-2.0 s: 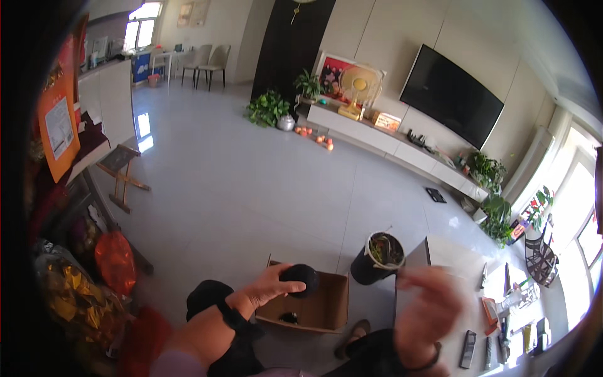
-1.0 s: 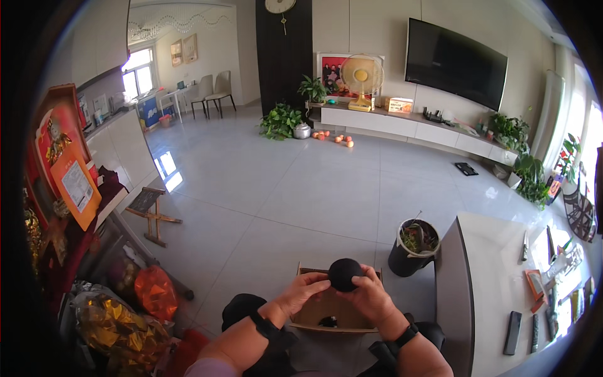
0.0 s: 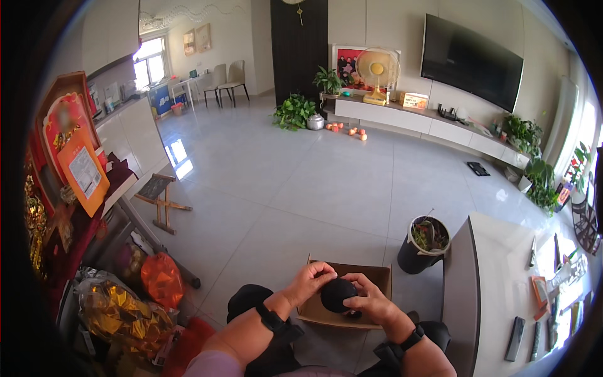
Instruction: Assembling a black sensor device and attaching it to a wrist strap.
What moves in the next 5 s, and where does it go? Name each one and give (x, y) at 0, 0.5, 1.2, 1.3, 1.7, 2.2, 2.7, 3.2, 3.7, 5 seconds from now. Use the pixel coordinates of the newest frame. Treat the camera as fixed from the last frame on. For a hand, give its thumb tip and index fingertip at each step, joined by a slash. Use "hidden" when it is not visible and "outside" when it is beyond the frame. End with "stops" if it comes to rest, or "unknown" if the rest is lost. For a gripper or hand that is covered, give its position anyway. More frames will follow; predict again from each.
black yarn ball: (338, 295) (338, 292) (374, 262) (377, 261) (362, 275) (338, 298) (343, 295) (360, 274) (372, 265) (338, 299)
left hand: (335, 275)/(335, 276) (333, 272)/(335, 273) (339, 281)/(339, 282) (342, 286)/(341, 286) (339, 289)/(340, 288) (338, 280)/(338, 280) (336, 275)/(337, 276) (337, 278)/(339, 279) (343, 293)/(343, 293) (338, 285)/(337, 285)
right hand: (344, 304)/(341, 280) (344, 303)/(340, 272) (382, 270)/(383, 251) (382, 267)/(387, 250) (356, 286)/(371, 261) (338, 302)/(342, 281) (351, 293)/(348, 277) (372, 278)/(365, 260) (371, 269)/(382, 255) (338, 300)/(338, 285)

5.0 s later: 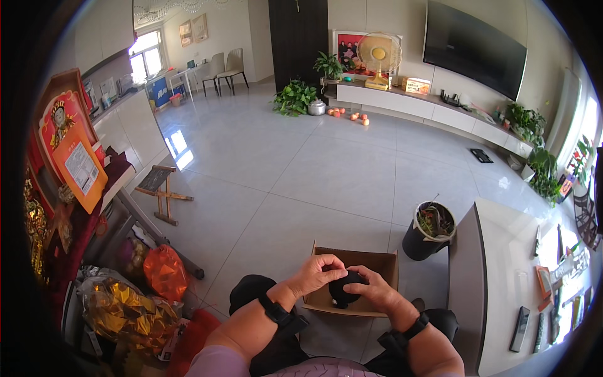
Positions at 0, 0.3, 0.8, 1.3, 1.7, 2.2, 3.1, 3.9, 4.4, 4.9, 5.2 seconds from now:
black yarn ball: (346, 287) (347, 288) (358, 274) (372, 258) (372, 259) (360, 271) (351, 285) (360, 268) (369, 255) (370, 257) (349, 276)
left hand: (346, 272)/(344, 272) (342, 267)/(343, 267) (341, 266)/(343, 265) (346, 274)/(346, 275) (349, 280)/(349, 279) (346, 279)/(345, 279) (347, 282)/(345, 281) (343, 262)/(345, 262) (346, 270)/(348, 271) (352, 291)/(355, 289) (342, 268)/(342, 269)
right hand: (346, 289)/(345, 273) (354, 286)/(346, 271) (374, 276)/(362, 255) (386, 255)/(377, 246) (366, 264)/(380, 246) (351, 282)/(362, 254) (347, 294)/(351, 266) (375, 270)/(360, 253) (384, 254)/(370, 246) (367, 263)/(383, 245) (352, 282)/(357, 257)

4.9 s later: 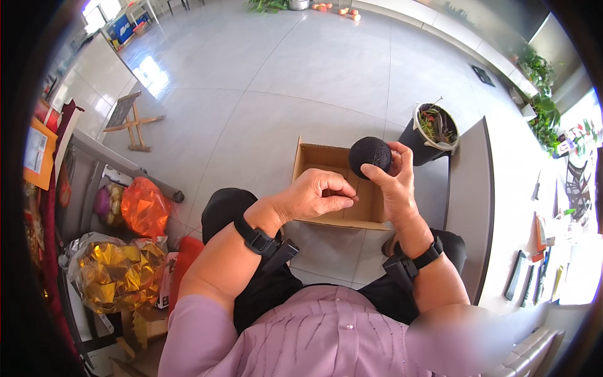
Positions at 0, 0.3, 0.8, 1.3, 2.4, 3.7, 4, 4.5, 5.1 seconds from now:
black yarn ball: (370, 158) (345, 182) (341, 190) (383, 147) (329, 193) (332, 185) (334, 190) (362, 157) (336, 205)
left hand: (349, 203)/(352, 200) (336, 173)/(336, 174) (334, 158)/(334, 164) (343, 177)/(342, 181) (315, 159)/(315, 163) (314, 167)/(312, 165) (319, 158)/(318, 162) (336, 190)/(332, 189) (334, 167)/(336, 172)
right hand: (367, 166)/(386, 145) (349, 191)/(354, 158) (362, 191)/(342, 159) (403, 149)/(392, 136) (338, 201)/(331, 161) (331, 200)/(338, 161) (343, 198)/(336, 167) (374, 163)/(379, 145) (345, 217)/(338, 180)

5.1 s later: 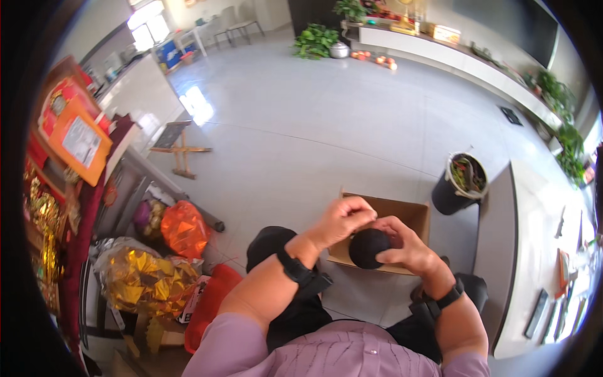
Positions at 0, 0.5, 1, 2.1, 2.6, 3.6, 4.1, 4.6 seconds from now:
black yarn ball: (370, 248) (385, 229) (402, 206) (368, 244) (404, 206) (371, 241) (383, 229) (384, 220)
left hand: (371, 214)/(372, 220) (374, 213)/(374, 220) (380, 234)/(377, 236) (374, 213)/(374, 217) (378, 226)/(378, 228) (373, 224)/(369, 224) (364, 213)/(366, 213) (366, 221)/(371, 217)
right hand: (378, 258)/(374, 227) (405, 239)/(392, 202) (411, 210)/(413, 194) (381, 256)/(374, 214) (415, 209)/(419, 195) (373, 247)/(376, 219) (398, 233)/(387, 205) (395, 220)/(393, 206)

